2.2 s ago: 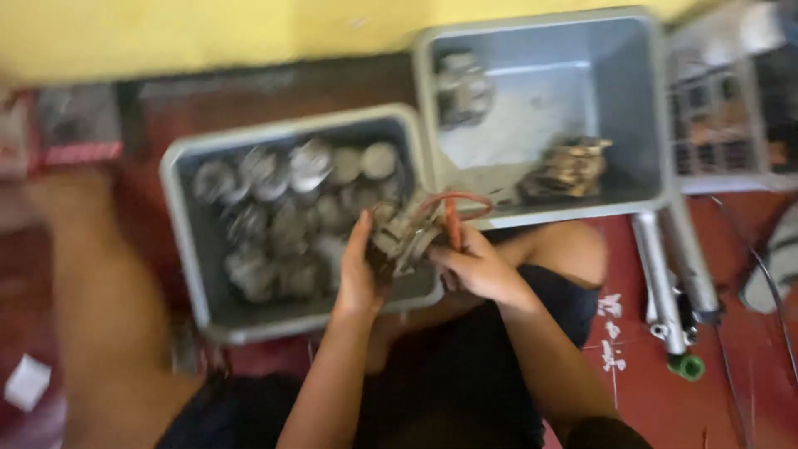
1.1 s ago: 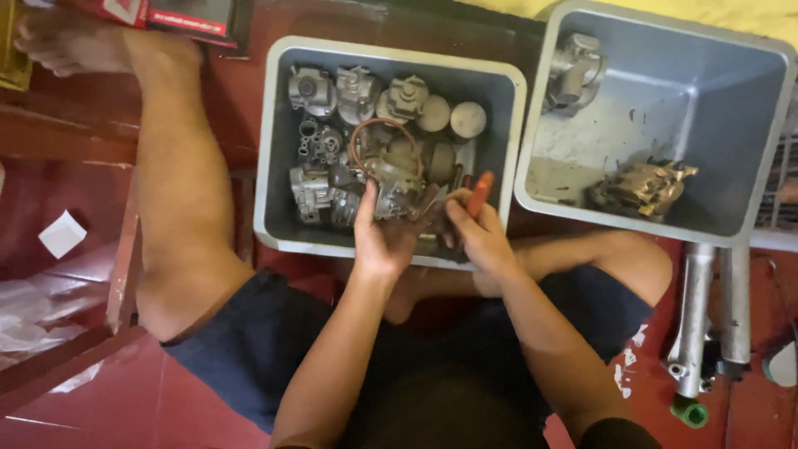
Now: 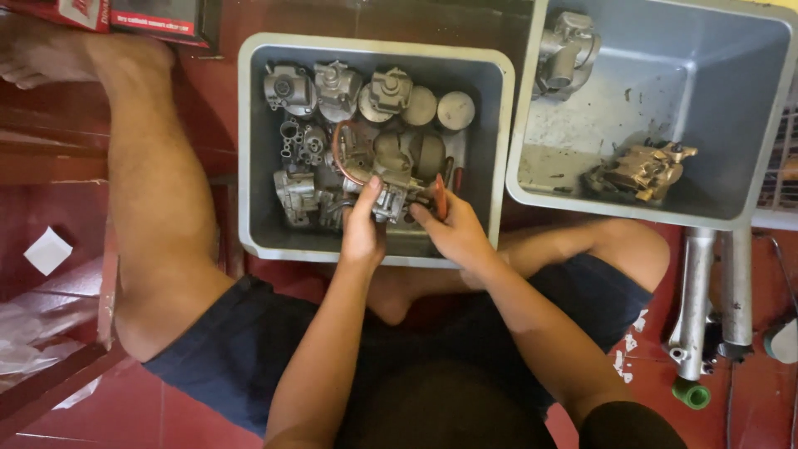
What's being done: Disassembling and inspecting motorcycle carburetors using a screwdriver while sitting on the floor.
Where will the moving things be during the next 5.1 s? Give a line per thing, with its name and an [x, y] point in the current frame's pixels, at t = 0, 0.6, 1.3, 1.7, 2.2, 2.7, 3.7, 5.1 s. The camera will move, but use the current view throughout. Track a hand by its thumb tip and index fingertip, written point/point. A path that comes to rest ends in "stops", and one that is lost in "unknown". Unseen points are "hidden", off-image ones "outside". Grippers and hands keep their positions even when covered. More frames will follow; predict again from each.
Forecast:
metal carburetor with red hose loop: [390, 187] [379, 182] [348, 185] [346, 183] [348, 186] [350, 192] [353, 180] [359, 187]
orange-handled brush: [440, 202] [456, 187] [416, 198] [418, 186] [425, 197] [419, 199] stops
red and black screwdriver: hidden hidden hidden hidden hidden hidden [439, 211] [429, 238]
left hand: [380, 173]/[376, 173] [336, 159]/[360, 163] [299, 169]/[361, 173] [302, 176]/[362, 174] [301, 177]/[359, 173] [307, 182]/[356, 168] [305, 169]/[356, 153] [332, 177]/[349, 163]
right hand: [405, 208]/[410, 199] [425, 190]/[432, 203] [435, 211]/[427, 205] [447, 208]/[445, 213] [449, 198]/[449, 203] [442, 203]/[447, 196] [434, 213]/[421, 204] [418, 221]/[408, 229]

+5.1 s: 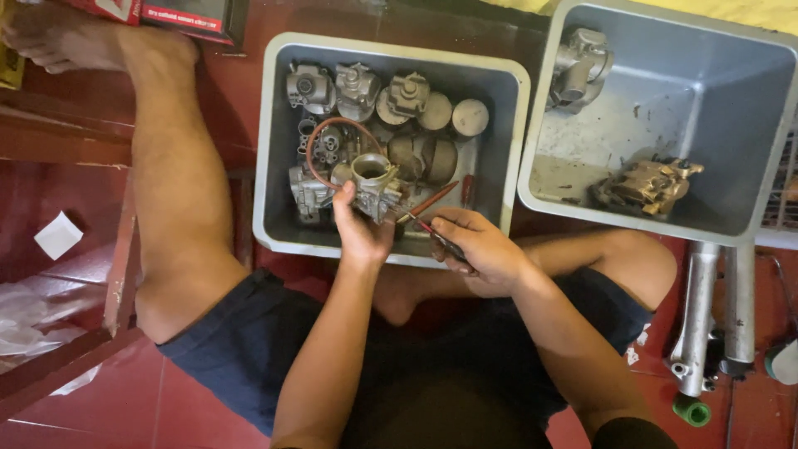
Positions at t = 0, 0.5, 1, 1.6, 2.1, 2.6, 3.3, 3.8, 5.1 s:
red and black screwdriver: [441, 239] [441, 235] [433, 227] [429, 222] [428, 226] [434, 228] stops
left hand: [348, 175]/[364, 164] [354, 173]/[371, 164] [367, 167]/[368, 162] [367, 163]/[359, 164] [355, 168]/[369, 162] [351, 169]/[365, 164] [356, 169]/[360, 163] [357, 172]/[363, 167] [364, 164]/[357, 169]
right hand: [431, 222]/[420, 230] [435, 218]/[425, 221] [434, 228]/[419, 221] [428, 230]/[422, 215] [439, 232]/[425, 217] [427, 234]/[425, 218] [426, 233]/[419, 217] [431, 232]/[427, 217] [441, 225]/[436, 222]

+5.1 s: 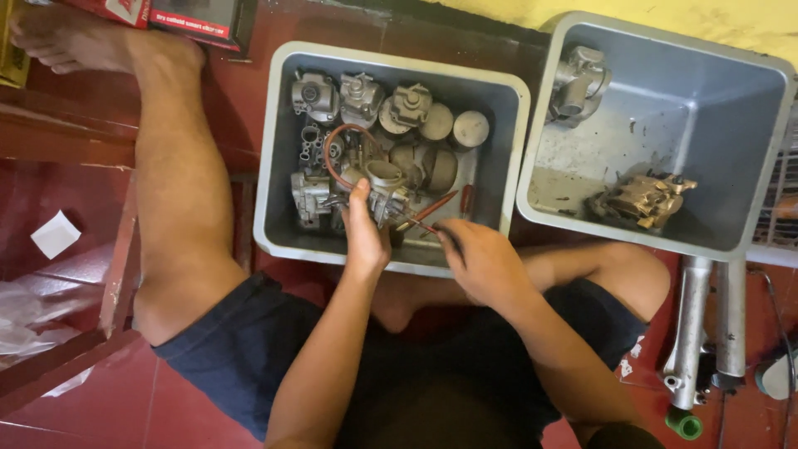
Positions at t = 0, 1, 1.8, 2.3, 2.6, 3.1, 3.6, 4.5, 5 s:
metal carburetor with red hose loop: [383, 188] [389, 184] [371, 183] [382, 198] [386, 202] [386, 205] [398, 206] stops
red and black screwdriver: [438, 234] [450, 222] [442, 213] [447, 209] [455, 209] [450, 215] [458, 210] stops
left hand: [366, 172]/[359, 176] [372, 164]/[363, 182] [333, 163]/[369, 158] [346, 163]/[388, 161] [355, 175]/[390, 171] [355, 179]/[387, 174] [365, 183]/[396, 176] [367, 179]/[395, 175] [367, 175]/[397, 172]
right hand: [440, 235]/[436, 231] [433, 222]/[435, 211] [420, 213]/[426, 204] [428, 209]/[424, 217] [433, 199]/[432, 216] [424, 215]/[426, 209] [437, 207]/[435, 218] [436, 208]/[438, 222] [430, 210]/[434, 210]

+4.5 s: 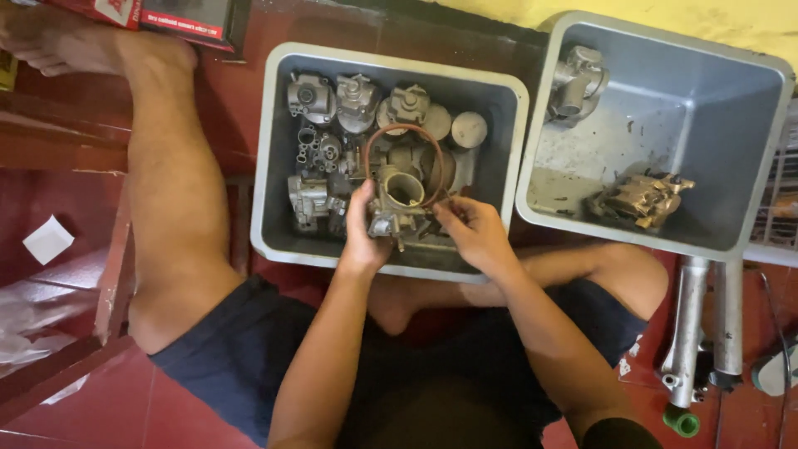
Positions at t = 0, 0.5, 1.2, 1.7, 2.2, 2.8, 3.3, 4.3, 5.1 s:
red and black screwdriver: [454, 211] [459, 213] [457, 214] [458, 216] [460, 216] [463, 215] [454, 223] [462, 219] [431, 230]
left hand: [366, 181]/[394, 177] [365, 177]/[395, 174] [370, 176]/[391, 176] [375, 182]/[391, 181] [373, 181]/[391, 183] [367, 181]/[386, 180] [375, 186]/[388, 185] [363, 177]/[385, 177] [356, 164]/[378, 162]
right hand: [436, 210]/[437, 224] [429, 213]/[433, 212] [433, 208]/[438, 207] [431, 214]/[439, 210] [430, 219]/[438, 208] [437, 217]/[441, 205] [426, 222]/[426, 226] [429, 224]/[433, 212] [408, 234]/[407, 235]

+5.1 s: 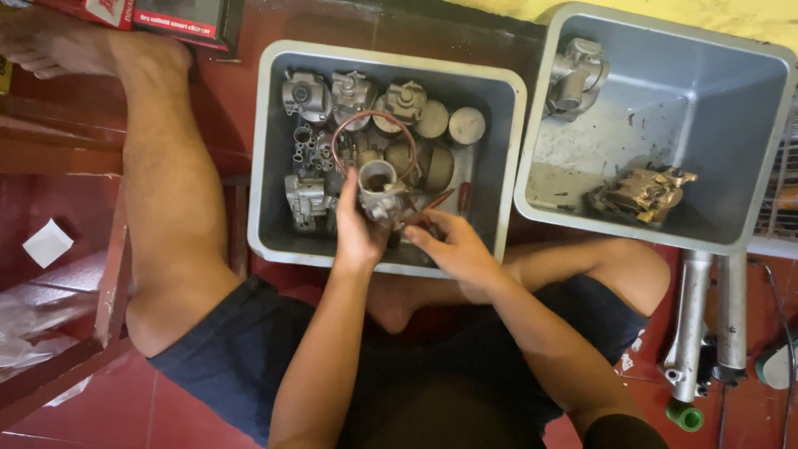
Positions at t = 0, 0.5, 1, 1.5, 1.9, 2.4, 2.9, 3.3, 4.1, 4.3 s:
metal carburetor with red hose loop: [382, 195] [382, 196] [377, 207] [377, 205] [354, 206] [365, 205] [372, 207] stops
red and black screwdriver: [429, 228] [429, 226] [423, 231] [422, 233] [438, 230] [425, 237] [418, 247] [416, 245] [415, 235] [416, 233]
left hand: [352, 163]/[375, 160] [352, 179]/[367, 170] [342, 184]/[375, 176] [341, 181]/[374, 172] [320, 180]/[352, 170] [331, 187]/[376, 176] [350, 187]/[386, 183] [349, 186]/[388, 182] [358, 182]/[386, 184] [360, 177]/[389, 183]

